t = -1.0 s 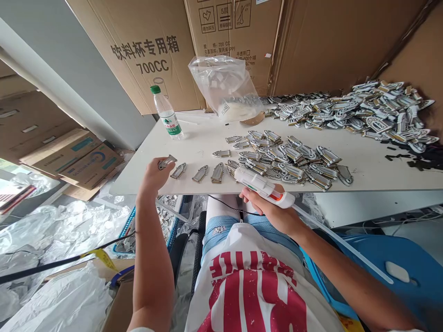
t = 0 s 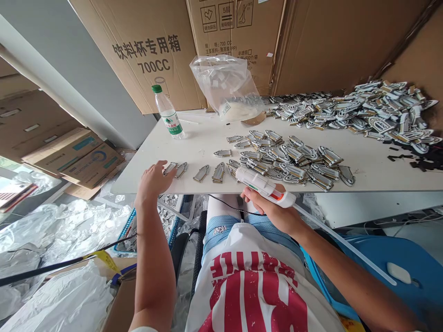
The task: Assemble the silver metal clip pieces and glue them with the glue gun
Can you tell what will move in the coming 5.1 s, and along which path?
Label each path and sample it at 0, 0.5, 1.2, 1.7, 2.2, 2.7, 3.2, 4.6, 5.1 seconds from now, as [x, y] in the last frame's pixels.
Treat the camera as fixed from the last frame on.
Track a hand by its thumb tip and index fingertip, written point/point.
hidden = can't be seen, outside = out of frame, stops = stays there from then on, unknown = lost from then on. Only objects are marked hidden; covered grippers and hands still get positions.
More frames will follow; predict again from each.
white hot glue gun: [264, 186] [264, 186] [263, 185] [270, 175] [274, 175] [269, 182] [267, 186] [270, 189] [270, 189]
silver metal clip: [201, 172] [201, 172] [207, 170] [236, 188] [243, 190] [226, 165] [226, 165] [226, 169] [226, 169]
left hand: [176, 169]/[169, 163] [206, 176]/[200, 174] [212, 175]/[206, 170] [241, 197]/[239, 185] [245, 193]/[238, 197] [229, 168]/[223, 170] [231, 170]/[226, 170] [232, 175]/[225, 176] [231, 175]/[225, 176]
right hand: [244, 189]/[245, 202] [244, 189]/[246, 202] [243, 187]/[245, 201] [251, 178]/[254, 195] [255, 177]/[257, 195] [246, 184]/[250, 199] [244, 188]/[246, 200] [247, 189]/[251, 204] [247, 190]/[252, 205]

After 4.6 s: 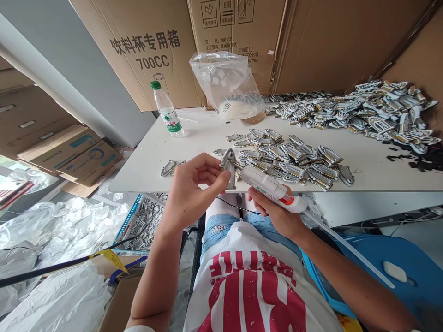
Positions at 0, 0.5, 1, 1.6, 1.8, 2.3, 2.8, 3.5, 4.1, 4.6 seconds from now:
silver metal clip: [228, 168] [228, 168] [229, 168] [228, 169] [227, 168] [224, 167] [222, 165] [222, 164] stops
left hand: [232, 174]/[226, 175] [231, 175]/[225, 176] [230, 174]/[225, 175] [232, 174]/[226, 175] [230, 173]/[224, 176] [226, 173]/[220, 173] [223, 174]/[223, 176] [221, 173]/[221, 174] [221, 166]/[219, 166] [224, 166]/[222, 163]
right hand: [247, 188]/[251, 203] [247, 190]/[252, 204] [248, 189]/[253, 206] [248, 189]/[253, 206] [247, 189]/[253, 206] [246, 189]/[246, 201] [244, 188]/[246, 197] [244, 189]/[246, 201] [252, 190]/[253, 197] [253, 193]/[260, 190]

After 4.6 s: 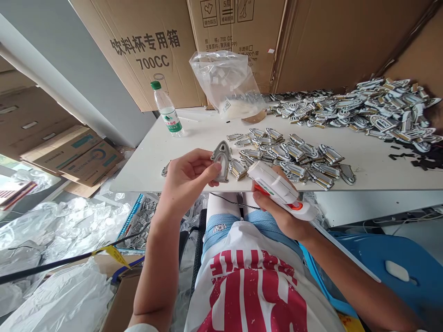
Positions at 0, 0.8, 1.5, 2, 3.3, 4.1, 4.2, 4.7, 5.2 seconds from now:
white hot glue gun: [278, 188] [277, 185] [271, 191] [267, 193] [268, 197] stops
silver metal clip: [221, 160] [209, 159] [209, 158] [217, 165] [224, 175] stops
left hand: [224, 165]/[222, 162] [221, 161]/[218, 156] [218, 159]/[206, 156] [223, 163]/[217, 154] [230, 170]/[224, 160] stops
right hand: [253, 192]/[260, 189] [250, 187]/[250, 195] [246, 195]/[253, 206] [242, 198]/[246, 206] [245, 194]/[263, 214] stops

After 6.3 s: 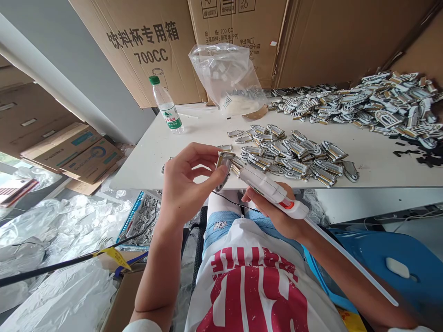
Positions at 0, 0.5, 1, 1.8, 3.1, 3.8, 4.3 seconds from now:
silver metal clip: [224, 170] [222, 167] [222, 165] [222, 165] [223, 166] [223, 165] [213, 158]
left hand: [232, 167]/[224, 156] [230, 165]/[225, 157] [227, 166]/[225, 157] [225, 166]/[225, 156] [229, 166]/[226, 154] [229, 164]/[224, 152] [215, 156]/[209, 143]

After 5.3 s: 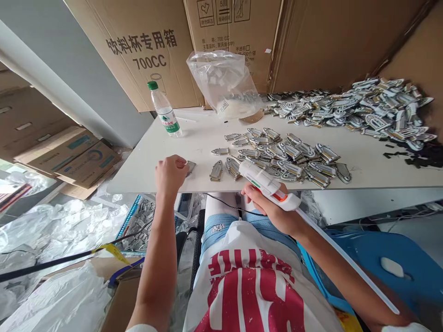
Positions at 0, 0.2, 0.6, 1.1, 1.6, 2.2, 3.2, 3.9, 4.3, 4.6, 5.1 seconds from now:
white hot glue gun: [267, 184] [266, 180] [267, 175] [267, 175] [277, 168] [289, 163] [266, 179] [268, 181] [270, 181] stops
silver metal clip: [190, 167] [191, 167] [186, 166] [178, 165] stops
silver metal clip: [216, 171] [216, 171] [220, 164] [219, 165] [235, 168] [265, 175] [234, 153] [236, 155] stops
left hand: [186, 168]/[186, 165] [187, 165]/[186, 163] [226, 165]/[219, 161] [222, 169]/[218, 166] [235, 168]/[233, 165] [259, 181]/[256, 173] [233, 162]/[225, 164] [237, 164]/[229, 166] stops
right hand: [244, 188]/[247, 202] [247, 184]/[248, 198] [249, 179]/[253, 195] [251, 180]/[253, 195] [262, 167]/[257, 168] [266, 162]/[260, 171] [247, 181]/[247, 193] [249, 183]/[260, 199] [249, 181]/[262, 202] stops

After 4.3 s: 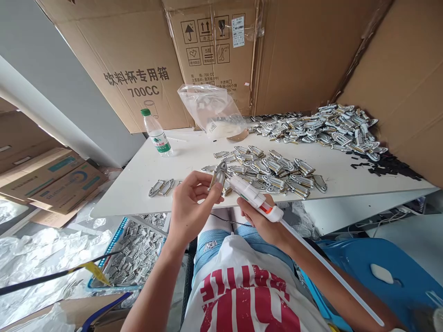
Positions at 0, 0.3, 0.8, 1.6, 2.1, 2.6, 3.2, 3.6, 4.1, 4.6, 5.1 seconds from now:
silver metal clip: [218, 177] [218, 177] [219, 178] [217, 175] [217, 174] [218, 173] [218, 173] [215, 172] [207, 171] [193, 176] [196, 182]
left hand: [223, 185]/[218, 186] [222, 185]/[217, 186] [223, 184]/[219, 186] [220, 184]/[217, 184] [215, 182]/[215, 182] [215, 182]/[214, 181] [216, 181]/[216, 180] [215, 179]/[212, 179] [215, 177]/[211, 172] [203, 175]/[200, 176] [209, 177]/[197, 173]
right hand: [235, 197]/[249, 217] [236, 197]/[247, 218] [237, 198]/[249, 220] [236, 196]/[243, 216] [235, 195]/[227, 197] [236, 197]/[228, 196] [236, 197]/[228, 197] [234, 198]/[229, 206] [236, 197]/[233, 207] [234, 202]/[236, 218] [232, 205]/[237, 220]

